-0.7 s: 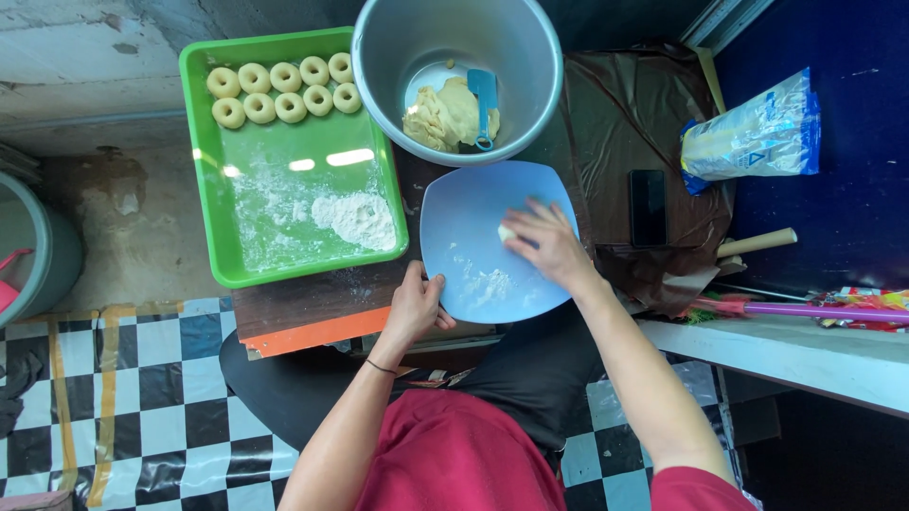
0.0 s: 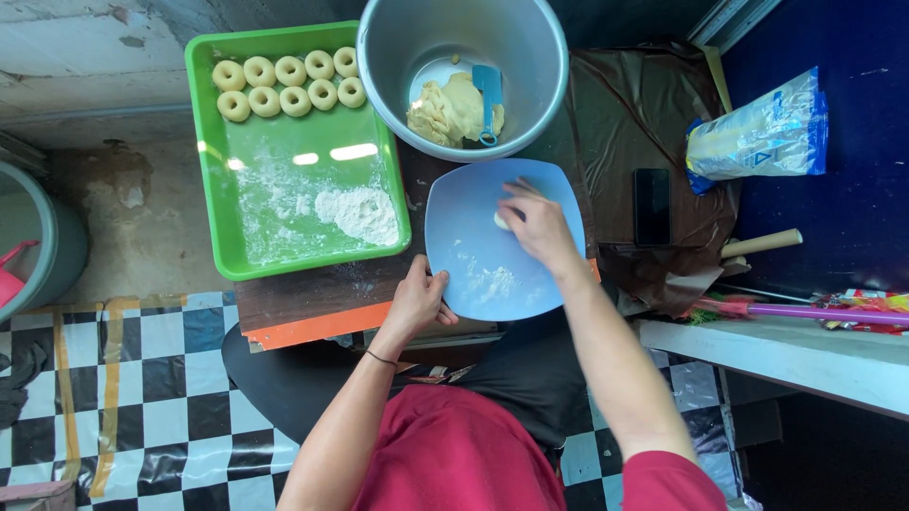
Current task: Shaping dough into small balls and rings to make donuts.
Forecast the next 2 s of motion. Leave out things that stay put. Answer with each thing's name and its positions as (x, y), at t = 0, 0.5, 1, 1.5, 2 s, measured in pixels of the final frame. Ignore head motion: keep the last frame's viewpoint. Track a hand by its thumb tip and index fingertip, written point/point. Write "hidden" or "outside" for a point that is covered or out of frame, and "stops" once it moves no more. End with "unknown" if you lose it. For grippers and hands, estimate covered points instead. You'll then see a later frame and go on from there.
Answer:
small dough ball: (504, 220) (504, 228) (498, 238) (501, 233) hidden
right hand: (501, 207)/(497, 206) (501, 236)/(494, 221) (492, 248)/(484, 229) (499, 240)/(489, 221) (493, 247)/(484, 224)

